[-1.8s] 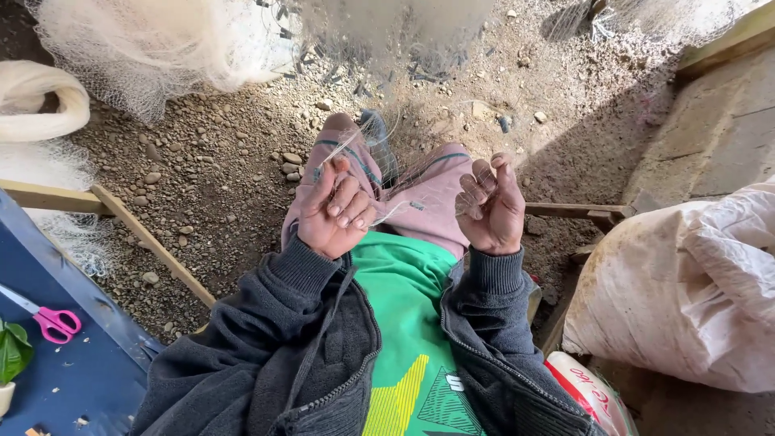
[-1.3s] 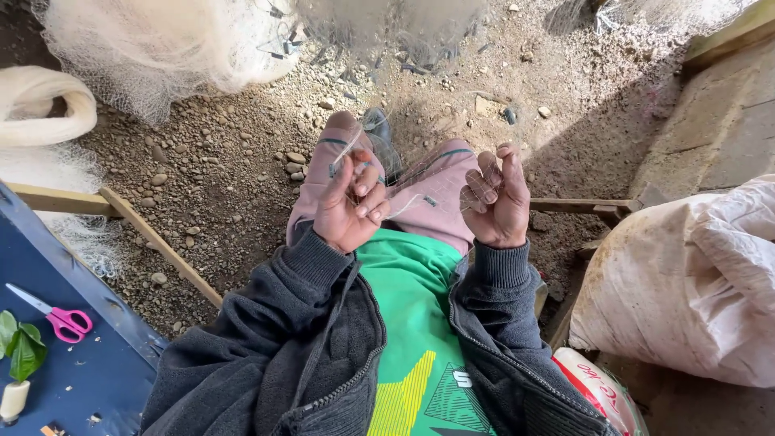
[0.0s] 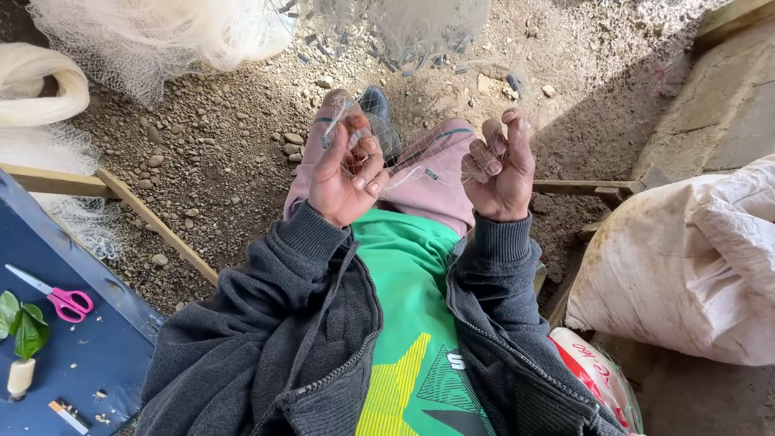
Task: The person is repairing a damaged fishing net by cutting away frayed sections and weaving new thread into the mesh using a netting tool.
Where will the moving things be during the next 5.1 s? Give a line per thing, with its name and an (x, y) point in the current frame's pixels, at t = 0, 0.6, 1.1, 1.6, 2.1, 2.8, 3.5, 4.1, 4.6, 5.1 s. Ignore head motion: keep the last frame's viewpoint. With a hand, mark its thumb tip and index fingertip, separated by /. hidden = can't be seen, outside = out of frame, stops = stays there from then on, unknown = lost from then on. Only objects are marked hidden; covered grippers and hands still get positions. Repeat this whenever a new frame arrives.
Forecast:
left hand: (340, 126)/(363, 117) (338, 126)/(360, 118) (338, 131)/(360, 123) (339, 134)/(359, 127) (337, 133)/(358, 126) (333, 133)/(353, 126) (323, 129)/(343, 119) (305, 127)/(324, 119) (309, 128)/(328, 122) (314, 129)/(334, 124)
right hand: (517, 121)/(508, 122) (519, 124)/(508, 123) (520, 124)/(509, 122) (520, 123)/(510, 122) (521, 123)/(511, 121) (522, 123)/(509, 119) (514, 126)/(502, 123) (502, 127)/(489, 125) (494, 127)/(480, 121) (493, 129)/(478, 120)

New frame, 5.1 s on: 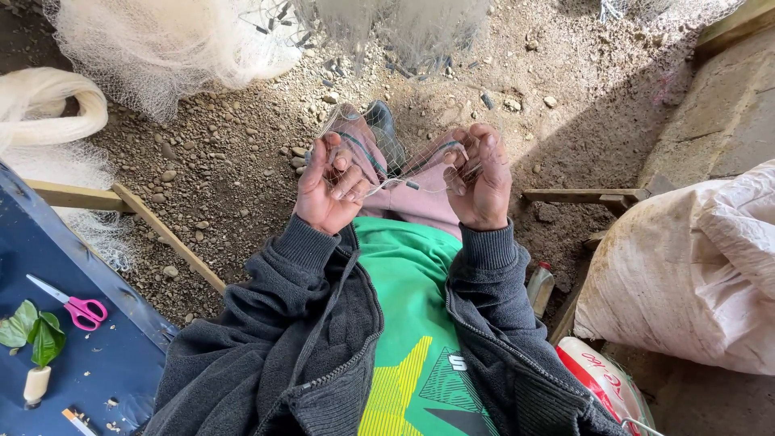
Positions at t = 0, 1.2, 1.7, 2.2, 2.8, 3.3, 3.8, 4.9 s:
translucent fishing net with weighted line: (408, 148) (408, 149) (408, 149) (408, 149) (410, 148) (415, 147) (420, 149) (426, 148)
left hand: (318, 141)/(338, 136) (316, 141)/(339, 131) (320, 141)/(340, 131) (323, 144)/(344, 131) (333, 149)/(351, 138) (341, 148)/(353, 138) (348, 152)/(356, 144) (344, 147)/(358, 136)
right hand: (490, 138)/(476, 129) (492, 138)/(479, 131) (491, 140)/(479, 133) (490, 143)/(476, 136) (501, 142)/(487, 136) (509, 137)/(494, 130) (521, 140)/(508, 130) (530, 140)/(514, 128)

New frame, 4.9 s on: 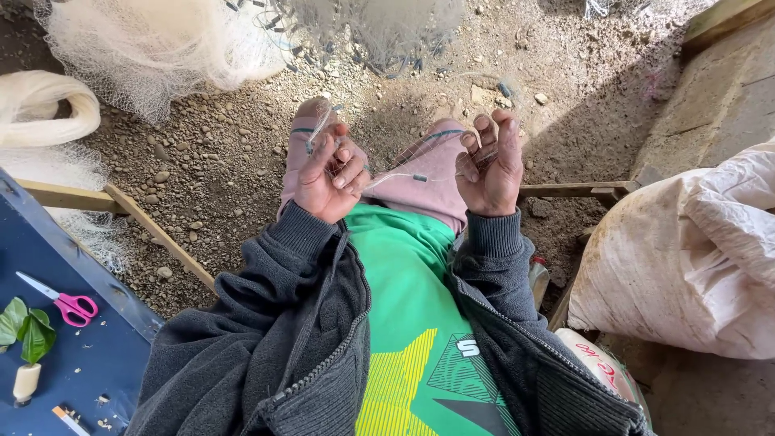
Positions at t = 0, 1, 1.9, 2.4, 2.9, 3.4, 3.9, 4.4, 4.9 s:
translucent fishing net with weighted line: (412, 136) (409, 141) (408, 131) (407, 130) (404, 125) (409, 123) (416, 121) stops
left hand: (330, 136)/(344, 125) (396, 183)/(402, 168) (424, 175)/(431, 156) (415, 159)/(417, 153) (421, 167)/(425, 160) (429, 160)/(432, 151) (447, 163)/(449, 155) (459, 163)/(454, 147) (448, 157)/(450, 150)
right hand: (513, 125)/(498, 114) (488, 152)/(461, 128) (453, 149)/(445, 148) (459, 154)/(451, 152) (445, 155)/(432, 144) (462, 153)/(456, 149) (478, 146)/(466, 143) (475, 148)/(465, 144) (473, 152)/(463, 149)

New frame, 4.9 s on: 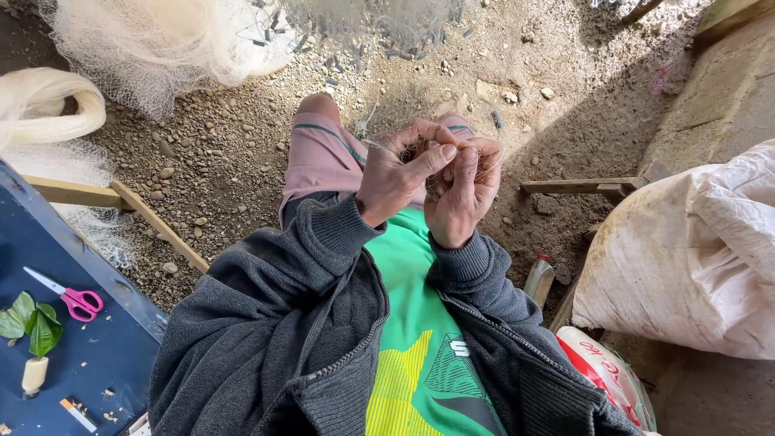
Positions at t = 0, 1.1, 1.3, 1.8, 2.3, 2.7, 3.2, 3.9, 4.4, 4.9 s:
translucent fishing net with weighted line: (418, 111) (418, 111) (418, 111) (417, 110) (421, 120) (420, 121) (421, 119) (415, 116) (412, 114) (420, 128)
left hand: (449, 154)/(451, 146) (448, 145)/(451, 143) (446, 148)/(449, 145) (446, 148)/(447, 147) (417, 143)/(430, 149) (402, 142)/(416, 141) (371, 134)/(385, 128) (384, 142)/(406, 138) (382, 137)/(402, 134) (321, 124)/(341, 116)
right hand: (474, 148)/(464, 145) (479, 155)/(468, 151) (481, 155)/(470, 152) (481, 156)/(469, 156) (509, 146)/(497, 142) (507, 140)/(498, 136) (528, 116)/(519, 112) (504, 104)/(479, 93) (475, 138)/(448, 138) (566, 157)/(554, 159)

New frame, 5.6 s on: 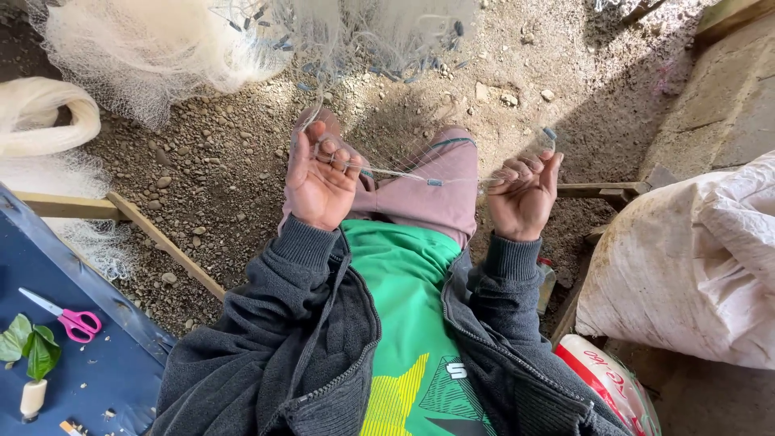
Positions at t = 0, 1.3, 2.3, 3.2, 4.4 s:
translucent fishing net with weighted line: (418, 133) (367, 128) (384, 130) (422, 123) (429, 126)
pink-handled scissors: (64, 316) (64, 316) (64, 316) (59, 317) (210, 209)
left hand: (298, 134)/(320, 123) (348, 184)/(363, 166) (364, 156)/(380, 148) (97, 316)/(78, 327) (234, 221)/(223, 219)
right hand: (561, 154)/(547, 157) (402, 172)/(384, 173) (423, 180)/(421, 176) (461, 157)/(459, 154) (456, 174)/(455, 169)

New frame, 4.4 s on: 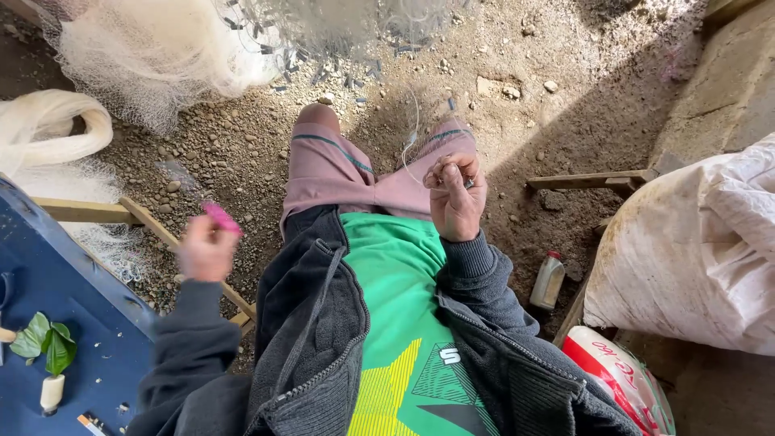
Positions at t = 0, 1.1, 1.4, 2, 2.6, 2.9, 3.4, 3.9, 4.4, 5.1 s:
pink-handled scissors: (206, 206) (347, 192) (395, 173) (402, 173) (400, 174) (397, 175) (393, 196) (392, 205) (398, 219) (401, 226)
left hand: (236, 221)/(226, 220) (341, 220)/(334, 198) (359, 189)/(354, 156) (361, 180)/(359, 154) (360, 171)/(356, 157) (359, 193)/(358, 153) (359, 221)/(358, 185) (364, 229)/(362, 197) (377, 244)/(374, 222) (385, 258)/(387, 242)
right hand: (450, 165)/(450, 160) (446, 166)/(444, 162) (449, 174)/(447, 170) (452, 178)/(450, 175) (447, 179)/(446, 173) (453, 182)/(449, 174) (453, 182)/(442, 178) (459, 182)/(451, 182) (464, 181)/(456, 181) (462, 184)/(458, 184)

